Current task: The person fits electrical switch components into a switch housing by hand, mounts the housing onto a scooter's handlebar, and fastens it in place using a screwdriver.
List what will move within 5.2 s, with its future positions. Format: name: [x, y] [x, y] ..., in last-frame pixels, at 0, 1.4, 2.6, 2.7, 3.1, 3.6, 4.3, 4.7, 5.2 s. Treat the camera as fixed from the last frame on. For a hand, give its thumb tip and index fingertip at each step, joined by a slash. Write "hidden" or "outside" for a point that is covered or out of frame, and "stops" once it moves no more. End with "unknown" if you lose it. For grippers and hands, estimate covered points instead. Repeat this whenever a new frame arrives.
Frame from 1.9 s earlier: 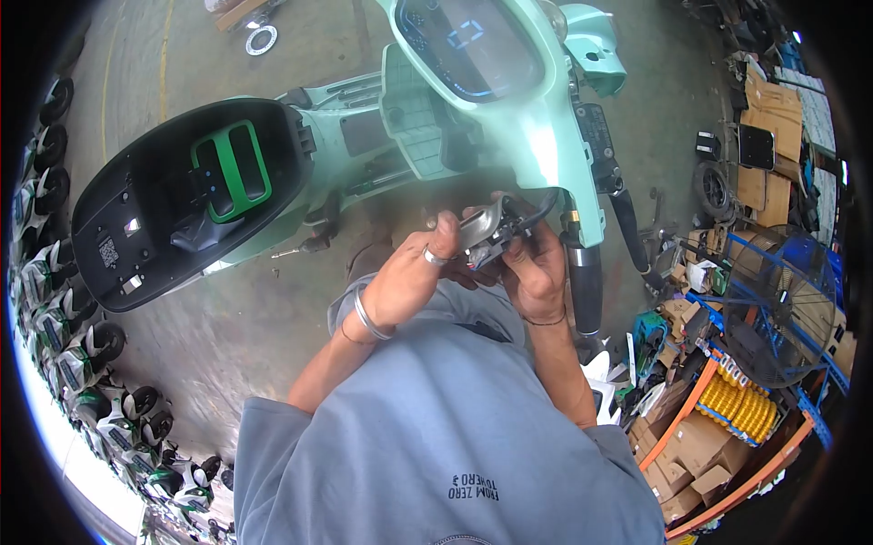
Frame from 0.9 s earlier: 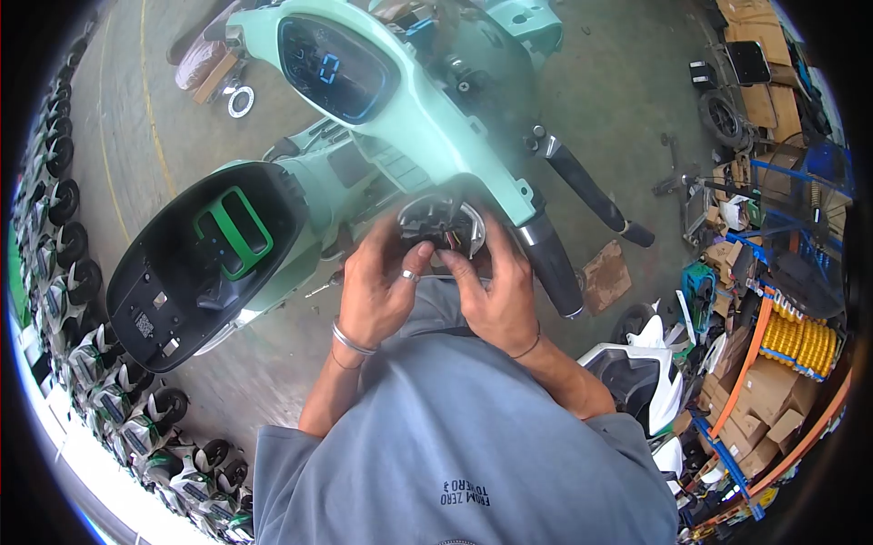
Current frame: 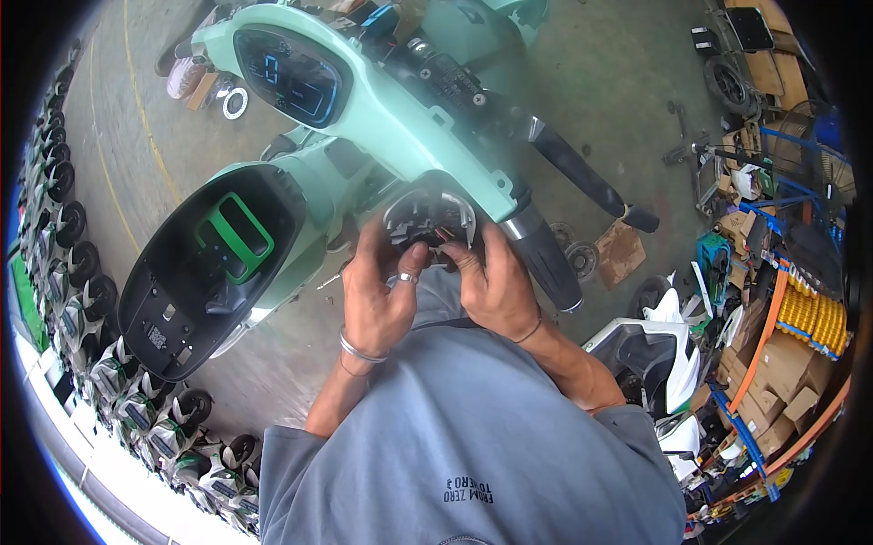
silver and black switch housing: [430, 222] [447, 229] [454, 255] [460, 261] [485, 281] [442, 270] [418, 271] [416, 284] [400, 282]
left hand: [419, 248]/[394, 206] [458, 248]/[431, 202] [444, 312]/[418, 216] [424, 307]/[424, 218] [439, 336]/[452, 237] [402, 327]/[407, 221] [368, 255]/[445, 241] [372, 226]/[443, 227] [366, 230]/[427, 230]
right hand: [454, 243]/[458, 210] [467, 249]/[466, 235] [492, 251]/[480, 230] [495, 258]/[478, 238] [518, 280]/[494, 262] [463, 286]/[484, 251] [454, 303]/[420, 240] [431, 316]/[405, 251] [404, 309]/[384, 259]

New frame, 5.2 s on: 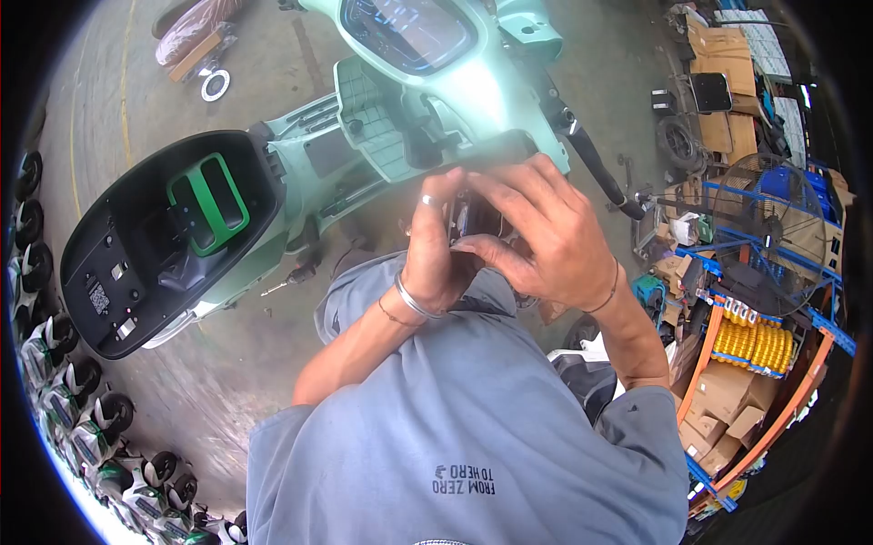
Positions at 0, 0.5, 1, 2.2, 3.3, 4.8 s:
silver and black switch housing: [475, 218] [484, 215] [489, 209] [489, 201] [489, 199] [513, 204]
left hand: [448, 167]/[497, 180] [448, 163]/[497, 174] [454, 155]/[512, 180] [453, 145]/[527, 179] [447, 142]/[523, 174] [489, 208]/[528, 185]
right hand: [474, 245]/[480, 184] [489, 241]/[496, 180] [515, 212]/[473, 167] [532, 195]/[471, 168] [523, 194]/[475, 170] [539, 251]/[561, 208]

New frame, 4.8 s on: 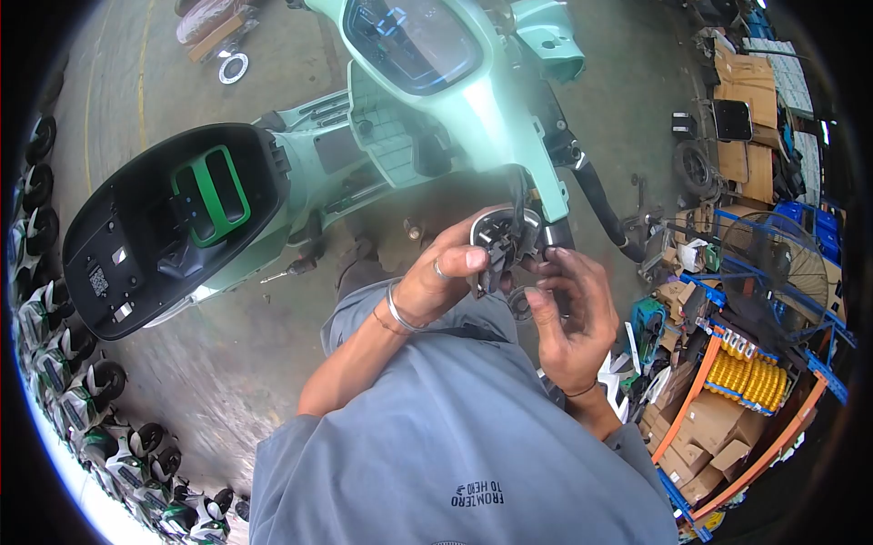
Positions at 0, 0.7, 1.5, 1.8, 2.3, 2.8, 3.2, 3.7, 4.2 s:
silver and black switch housing: [505, 243] [503, 247] [508, 240] [495, 241] [474, 240] [476, 242] [473, 234] [480, 233] [488, 246]
left hand: [476, 249]/[525, 220] [480, 268]/[513, 215] [495, 265]/[522, 216] [468, 229]/[517, 217] [430, 190]/[494, 218] [431, 190]/[474, 205] [473, 249]/[450, 204] [480, 237]/[458, 194] [478, 216]/[481, 213]
right hand: [527, 292]/[554, 252] [512, 295]/[525, 245] [492, 297]/[521, 244] [486, 297]/[512, 247] [485, 267]/[489, 225] [487, 260]/[498, 226] [487, 254]/[498, 220] [492, 242]/[493, 223] [486, 294]/[507, 238]

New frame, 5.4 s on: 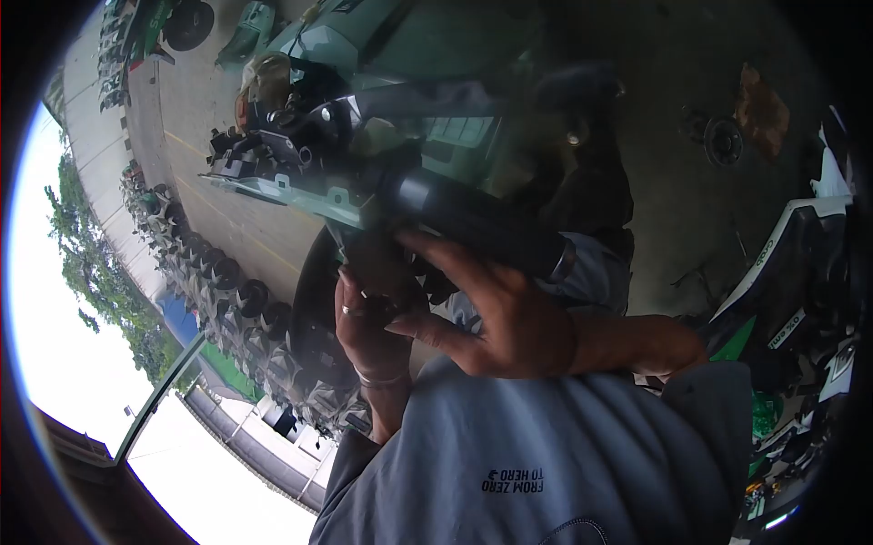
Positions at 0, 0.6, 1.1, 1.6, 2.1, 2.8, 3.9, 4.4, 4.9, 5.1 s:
silver and black switch housing: [386, 270] [391, 252] [394, 245] [365, 264] [366, 275] [375, 255] [364, 280] [379, 259] [408, 231] [419, 219]
left hand: [332, 287]/[367, 240] [408, 258]/[374, 221] [414, 248]/[372, 219] [410, 295]/[355, 241] [420, 310]/[354, 255] [408, 291]/[369, 243] [409, 285]/[361, 244] [415, 279]/[386, 231] [416, 276]/[392, 224] [416, 275]/[398, 222]
right hand: [406, 328]/[396, 244] [420, 248]/[415, 223] [430, 236]/[423, 209] [416, 233]/[408, 217] [421, 247]/[412, 218] [430, 238]/[432, 202] [405, 252]/[409, 219] [425, 232]/[424, 200] [441, 218]/[434, 186] [449, 204]/[442, 170]

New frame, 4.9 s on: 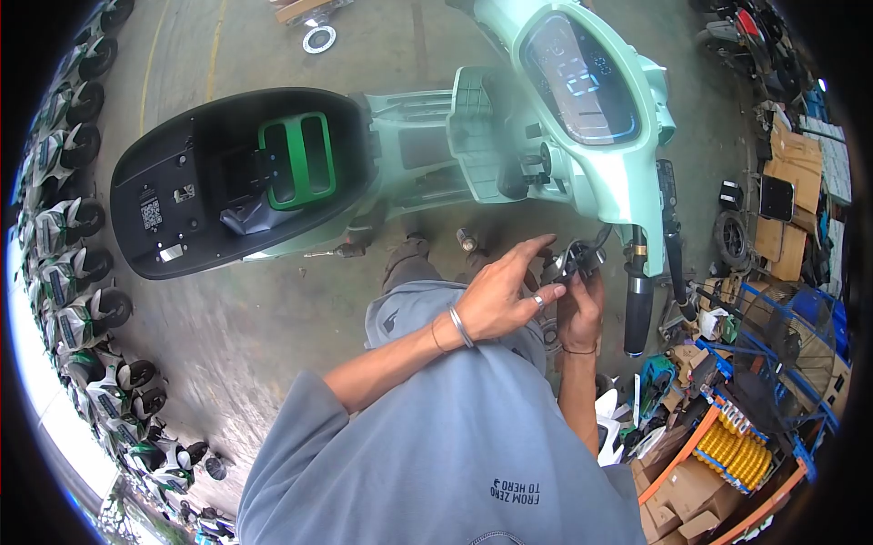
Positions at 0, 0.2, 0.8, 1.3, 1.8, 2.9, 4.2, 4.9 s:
silver and black switch housing: [573, 263] [574, 261] [569, 247] [571, 238] stops
long green-handled screwdriver: hidden hidden hidden hidden hidden [450, 228] [431, 190] [436, 187]
left hand: [561, 295]/[549, 236] [557, 292]/[543, 237] [524, 287]/[513, 253] [490, 280]/[476, 248] [416, 229]/[405, 215] [435, 248]/[430, 237] [417, 199]/[415, 195] [415, 205]/[412, 205]
right hand: [576, 272]/[573, 248] [580, 270]/[576, 243] [584, 256]/[572, 223] [587, 247]/[569, 220] [534, 249]/[526, 245] [454, 210]/[451, 214] [427, 201]/[431, 197] [422, 196]/[431, 199]

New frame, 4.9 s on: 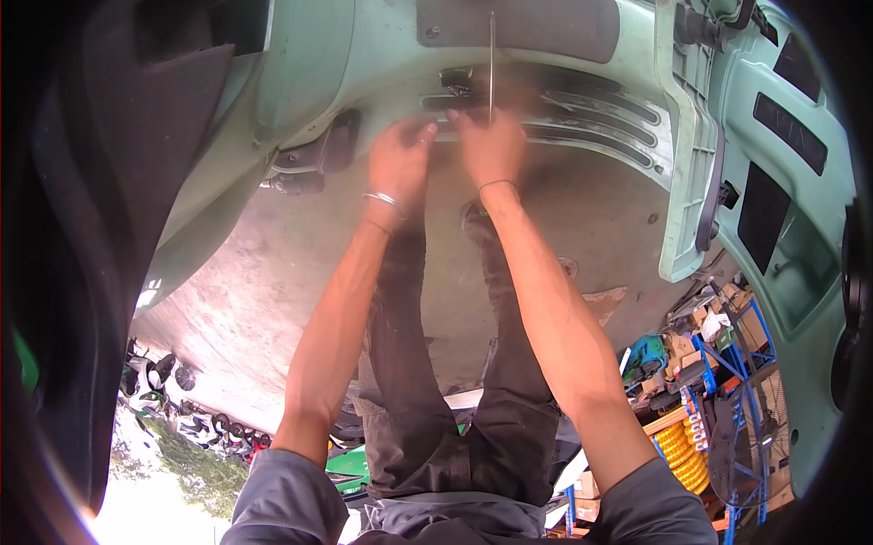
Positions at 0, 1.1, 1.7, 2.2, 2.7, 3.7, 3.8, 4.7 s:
long green-handled screwdriver: [491, 98] [474, 163] hidden outside [574, 493] outside outside outside
left hand: [431, 130]/[424, 127] [423, 162]/[440, 160] outside unknown
right hand: [454, 114]/[474, 123] [430, 194]/[439, 189] outside outside [570, 498]/[577, 479] outside outside outside

